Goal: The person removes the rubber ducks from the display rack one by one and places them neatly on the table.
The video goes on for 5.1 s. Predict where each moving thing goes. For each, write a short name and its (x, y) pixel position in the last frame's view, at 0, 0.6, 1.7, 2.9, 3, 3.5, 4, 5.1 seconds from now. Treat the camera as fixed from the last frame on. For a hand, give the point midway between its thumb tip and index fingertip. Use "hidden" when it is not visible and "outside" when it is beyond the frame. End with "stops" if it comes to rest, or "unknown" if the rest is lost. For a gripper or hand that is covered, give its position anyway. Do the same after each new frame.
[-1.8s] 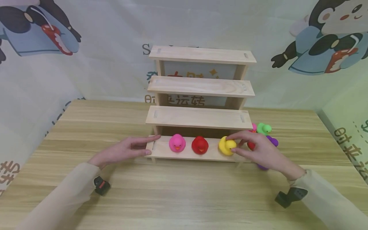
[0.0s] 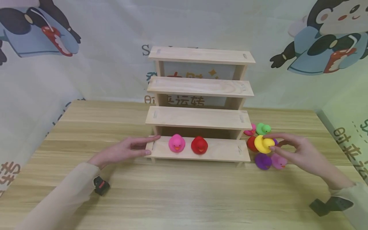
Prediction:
yellow rubber duck: (264, 144) (279, 145) (293, 153) (295, 161) stops
right hand: (257, 142) (272, 142) (285, 149) (284, 157) (284, 157) (284, 156) (282, 150) (245, 137)

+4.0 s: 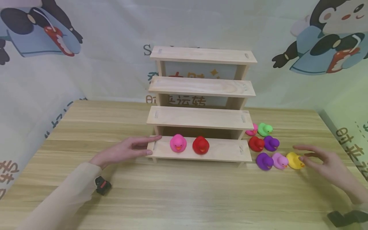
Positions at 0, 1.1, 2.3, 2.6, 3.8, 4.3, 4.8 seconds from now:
red rubber duck: (201, 145) (201, 145) (201, 145) (201, 145) (200, 146) (202, 147) (210, 147)
right hand: (284, 150) (247, 138) (223, 143) (214, 142) (196, 142) (198, 142) (205, 142)

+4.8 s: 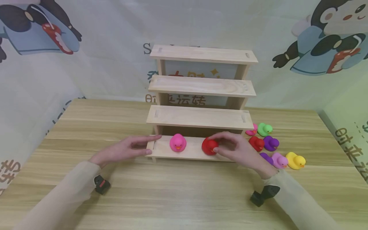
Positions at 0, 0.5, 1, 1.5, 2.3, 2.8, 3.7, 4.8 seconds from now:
red rubber duck: (210, 146) (219, 146) (227, 148) (239, 149) (258, 148) (269, 148) (284, 142) (287, 140)
right hand: (205, 142) (215, 141) (224, 145) (234, 145) (251, 144) (262, 143) (276, 139) (279, 137)

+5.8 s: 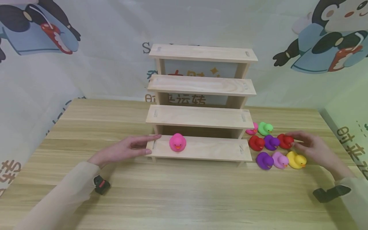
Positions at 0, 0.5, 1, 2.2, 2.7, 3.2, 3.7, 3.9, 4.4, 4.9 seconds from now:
right hand: (277, 138) (278, 137) (274, 131) (256, 138) (243, 141) (229, 142) (212, 142) (206, 142) (189, 144) (180, 140)

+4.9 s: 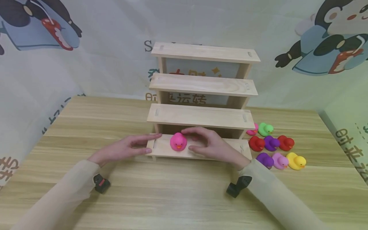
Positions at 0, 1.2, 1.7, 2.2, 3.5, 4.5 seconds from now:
hot pink rubber duck: (178, 142) (181, 146) (186, 146) (193, 146) (222, 150) (257, 146)
right hand: (181, 139) (174, 144) (180, 143) (188, 143) (215, 145) (249, 141)

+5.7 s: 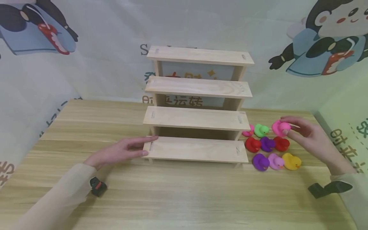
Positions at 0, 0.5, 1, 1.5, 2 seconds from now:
hot pink rubber duck: (281, 128) (281, 126) (278, 126) (275, 130) (274, 132)

